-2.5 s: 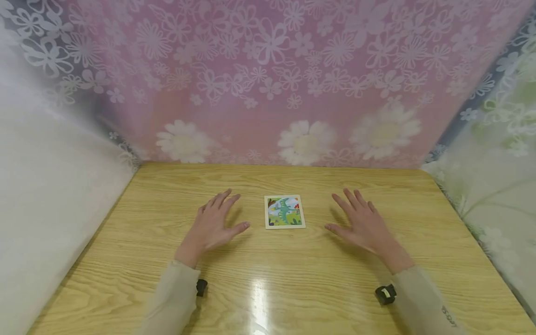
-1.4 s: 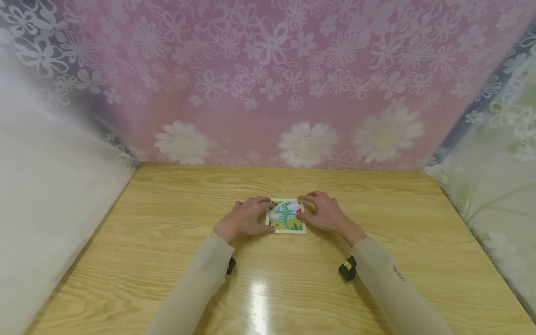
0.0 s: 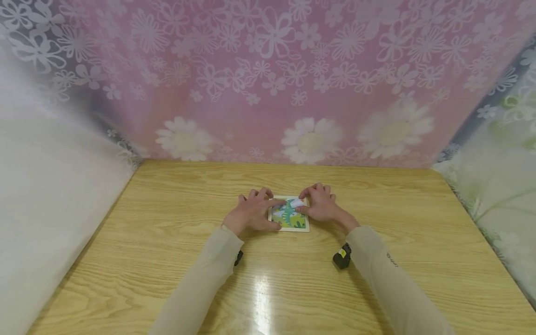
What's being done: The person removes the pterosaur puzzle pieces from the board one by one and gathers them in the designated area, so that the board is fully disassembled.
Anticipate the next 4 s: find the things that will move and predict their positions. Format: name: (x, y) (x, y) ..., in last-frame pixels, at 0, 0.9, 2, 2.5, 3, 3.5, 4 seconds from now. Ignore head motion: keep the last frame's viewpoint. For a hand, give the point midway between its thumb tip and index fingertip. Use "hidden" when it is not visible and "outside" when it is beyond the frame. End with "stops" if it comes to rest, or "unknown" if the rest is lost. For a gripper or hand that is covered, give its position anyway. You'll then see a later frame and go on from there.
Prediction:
white and pale blue puzzle piece with red spot: (297, 203) (299, 202) (310, 200) (328, 199) stops
right hand: (303, 203) (302, 203) (317, 196) (333, 195) stops

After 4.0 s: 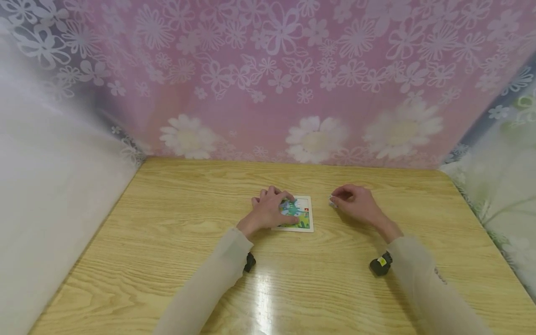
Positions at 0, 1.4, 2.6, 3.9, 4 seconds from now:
teal and red puzzle piece: (304, 212) (304, 212) (304, 209) (350, 202) (351, 202)
right hand: (337, 197) (311, 211) (312, 208) (360, 198) (360, 198)

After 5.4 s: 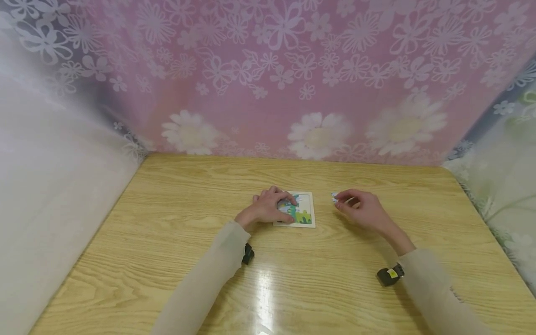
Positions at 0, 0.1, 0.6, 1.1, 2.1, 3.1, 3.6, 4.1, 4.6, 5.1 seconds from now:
green foliage puzzle piece: (306, 218) (306, 218) (306, 218) (306, 218) (304, 217) (304, 217) (315, 213) (337, 209) (356, 204) (367, 200)
right hand: (340, 202) (336, 205) (320, 212) (313, 215) (311, 216) (313, 212) (323, 207) (345, 202) (364, 197) (375, 193)

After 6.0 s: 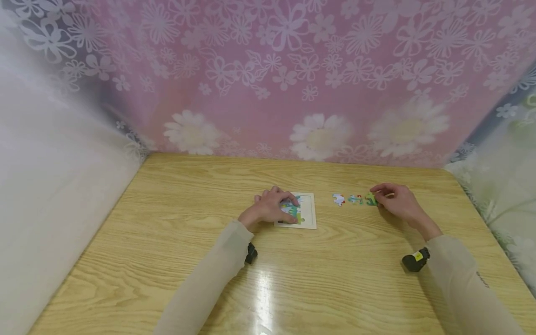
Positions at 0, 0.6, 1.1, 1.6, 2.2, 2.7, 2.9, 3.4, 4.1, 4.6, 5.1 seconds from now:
pale blue puzzle piece with pterosaur head: (296, 198) (296, 198) (296, 198) (296, 198) (296, 198) (296, 198) (296, 200) (295, 199) (295, 198) (296, 198) (310, 197)
left hand: (303, 213) (303, 214) (298, 200) stops
right hand: (377, 193) (376, 191) (358, 193) (329, 197) (310, 199) (307, 201) (308, 201) (306, 200) (304, 196) (305, 195) (320, 195)

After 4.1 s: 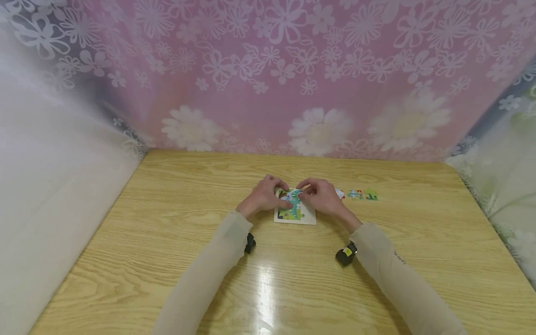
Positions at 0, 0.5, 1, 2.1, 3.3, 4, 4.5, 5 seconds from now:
pale blue puzzle piece with pterosaur head: (295, 194) (295, 193) (310, 193) (343, 208) (342, 208) hidden hidden (344, 208)
right hand: (304, 192) (305, 191) (320, 191) (352, 206) (352, 205) (321, 201) (305, 202) (302, 205)

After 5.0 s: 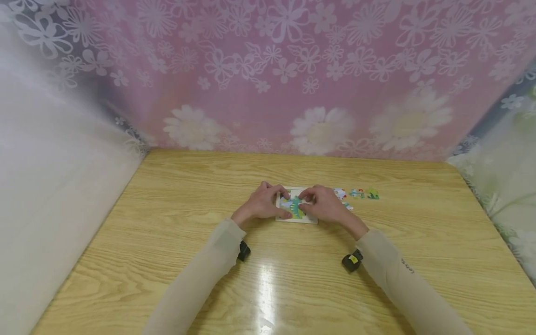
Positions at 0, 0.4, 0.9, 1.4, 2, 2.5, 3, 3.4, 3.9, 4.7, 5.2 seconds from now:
teal puzzle piece with pterosaur body: (296, 204) (296, 204) (296, 203) (296, 202) (296, 202) (305, 198) (330, 202) (350, 204) (364, 209) (363, 209) hidden
right hand: (304, 204) (304, 203) (305, 203) (305, 201) (304, 198) (313, 194) (338, 198) (359, 201) (371, 204) (368, 203) (345, 205)

